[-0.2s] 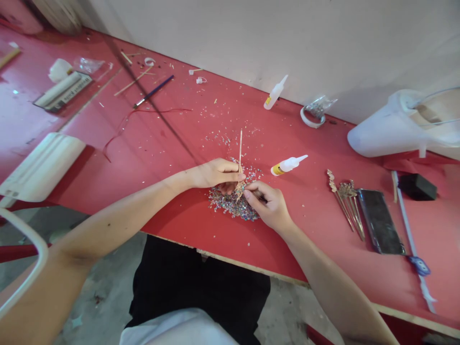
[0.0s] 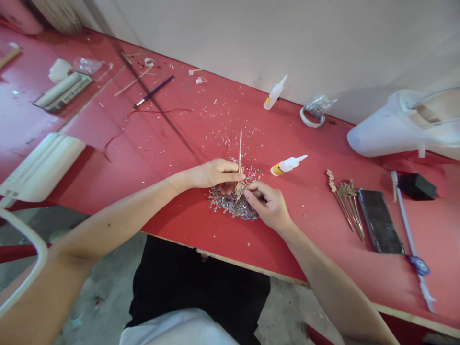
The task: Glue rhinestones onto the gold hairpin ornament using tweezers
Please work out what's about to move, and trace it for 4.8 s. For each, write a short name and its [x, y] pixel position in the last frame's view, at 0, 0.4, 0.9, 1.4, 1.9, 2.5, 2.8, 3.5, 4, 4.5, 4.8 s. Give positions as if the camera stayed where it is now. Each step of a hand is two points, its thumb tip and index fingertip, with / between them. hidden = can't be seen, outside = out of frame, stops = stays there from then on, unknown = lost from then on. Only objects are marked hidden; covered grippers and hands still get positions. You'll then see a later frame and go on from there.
dark metal tweezers: [257, 195] [257, 194] [257, 194] [258, 193] [257, 195] [257, 195] [257, 195] [267, 185] stops
left hand: [251, 179]/[236, 186] [252, 178]/[236, 186] [252, 178]/[236, 186] [251, 177]/[236, 186] [248, 178]/[235, 186] [250, 178]/[235, 187] [250, 178]/[236, 186] [253, 170]/[244, 180] stops
right hand: [245, 192]/[245, 198] [245, 192]/[245, 197] [245, 193]/[245, 197] [246, 192]/[246, 196] [245, 194]/[245, 196] [245, 193]/[245, 197] [245, 194]/[245, 197] [254, 187]/[254, 191] stops

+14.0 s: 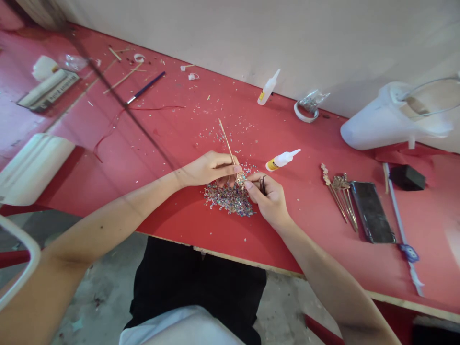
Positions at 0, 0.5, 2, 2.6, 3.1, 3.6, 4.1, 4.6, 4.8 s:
gold hairpin with ornament: [231, 153] [230, 151] [217, 133] [228, 149] [237, 152] [225, 132] stops
dark metal tweezers: [262, 181] [263, 181] hidden [259, 180] [255, 189] [266, 178] [252, 189] [256, 183] [254, 185]
left hand: [245, 169]/[236, 179] [244, 166]/[237, 177] [233, 143]/[225, 158] [242, 164]/[232, 176] [243, 170]/[233, 178] [234, 144]/[222, 160] stops
right hand: [246, 182]/[247, 188] [249, 180]/[247, 185] [264, 172]/[251, 176] [250, 183]/[246, 189] [237, 194]/[240, 198] [272, 173]/[249, 184] [245, 190]/[237, 190] [242, 181]/[245, 186] [239, 185]/[239, 188]

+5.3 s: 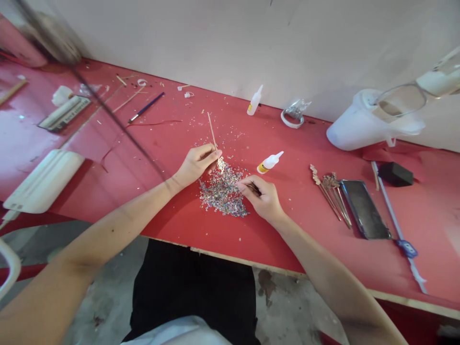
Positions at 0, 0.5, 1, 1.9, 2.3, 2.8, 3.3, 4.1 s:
dark metal tweezers: [253, 188] [266, 180] [245, 197] [244, 195] [246, 193] [248, 194] [249, 194] [254, 186]
right hand: [239, 186]/[238, 188] [249, 180]/[251, 186] [232, 198]/[231, 201] [232, 196]/[232, 194] [237, 193]/[234, 192] [237, 196]/[237, 195] [235, 198]/[236, 196] [242, 185]/[242, 189]

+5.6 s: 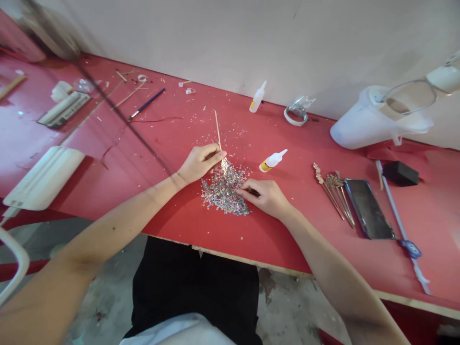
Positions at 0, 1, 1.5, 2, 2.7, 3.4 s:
dark metal tweezers: [252, 192] [256, 182] [252, 187] [251, 188] [250, 175] [246, 193]
right hand: [238, 191]/[243, 194] [247, 178]/[246, 181] [241, 184]/[243, 189] [241, 185]/[241, 188] [243, 170]/[244, 174] [236, 191]/[234, 194]

